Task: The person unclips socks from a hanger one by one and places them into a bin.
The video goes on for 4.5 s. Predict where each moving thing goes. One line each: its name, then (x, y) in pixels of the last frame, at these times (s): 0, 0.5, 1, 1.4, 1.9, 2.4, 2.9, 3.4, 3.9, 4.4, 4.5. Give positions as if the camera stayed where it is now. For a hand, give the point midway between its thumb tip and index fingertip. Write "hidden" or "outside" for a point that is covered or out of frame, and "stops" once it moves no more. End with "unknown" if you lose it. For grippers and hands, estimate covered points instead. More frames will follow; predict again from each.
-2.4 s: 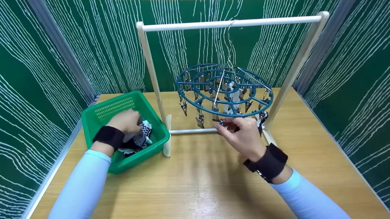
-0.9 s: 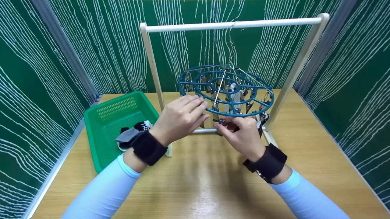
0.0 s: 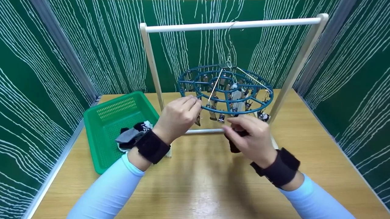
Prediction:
left hand: (208, 102) (206, 101) (203, 101) (198, 98) (203, 99) (218, 108) (217, 107) (217, 106) (216, 107) (212, 115) (212, 118)
right hand: (232, 122) (265, 105) (264, 104) (258, 107) (253, 109) (250, 110) (248, 119) (231, 122) (227, 122) stops

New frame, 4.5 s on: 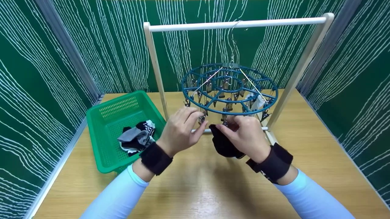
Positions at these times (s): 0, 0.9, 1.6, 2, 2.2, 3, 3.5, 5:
plain black sock: (224, 143) (224, 143) (218, 140) (216, 140) (211, 137) (193, 130) (164, 118) (144, 129)
left hand: (214, 117) (229, 143) (226, 139) (224, 138) (219, 135) (198, 126) (169, 111) (148, 130)

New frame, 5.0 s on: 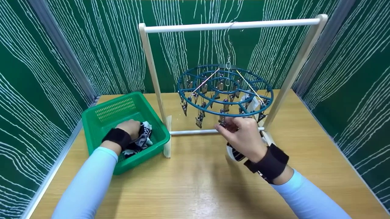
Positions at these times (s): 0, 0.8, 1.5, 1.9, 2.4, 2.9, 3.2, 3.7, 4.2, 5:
plain black sock: (140, 130) (131, 131) stops
left hand: (145, 131) (148, 121) (160, 90) (186, 100) (214, 110) (216, 107) (215, 107) (213, 105) (212, 106) (205, 103)
right hand: (227, 125) (226, 125) (226, 125) (226, 125) (225, 125) (222, 124) (223, 124) (244, 115) (267, 103) (262, 108)

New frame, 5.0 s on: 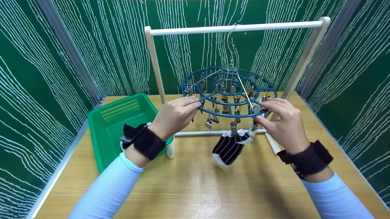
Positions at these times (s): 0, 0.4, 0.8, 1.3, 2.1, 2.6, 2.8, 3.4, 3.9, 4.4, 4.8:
black sock with white stripes: (230, 148) (230, 148) (230, 148) (230, 148) (230, 148) (230, 148) (230, 148) (230, 148) (230, 148) (222, 144) (222, 143)
left hand: (208, 105) (203, 102) (210, 105) (217, 111) (216, 110) (216, 110) (216, 110) (216, 118) (220, 139) (224, 142) (230, 145)
right hand: (265, 109) (259, 114) (258, 114) (258, 115) (237, 129) (229, 125) stops

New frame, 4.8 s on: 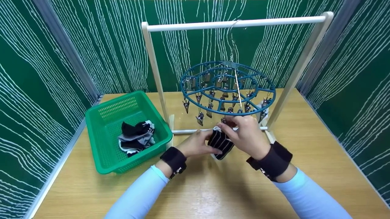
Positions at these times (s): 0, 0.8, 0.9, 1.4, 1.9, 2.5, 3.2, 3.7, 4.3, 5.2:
black sock with white stripes: (221, 143) (216, 143) (215, 143) (203, 145) (187, 134) (156, 120) (143, 125) (148, 134) (129, 135) (129, 135)
left hand: (229, 143) (224, 140) (223, 140) (209, 131) (189, 122) (157, 106) (142, 110) (146, 129) (149, 130) (182, 95)

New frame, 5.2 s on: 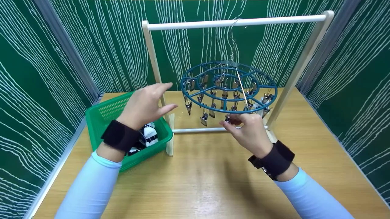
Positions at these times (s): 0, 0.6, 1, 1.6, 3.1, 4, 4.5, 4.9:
left hand: (182, 94) (215, 103) (224, 107) (216, 105) (195, 90) (222, 105) (211, 99) (206, 97)
right hand: (231, 120) (230, 119) (229, 120) (229, 122) (258, 112) (236, 113) (240, 116) (236, 122)

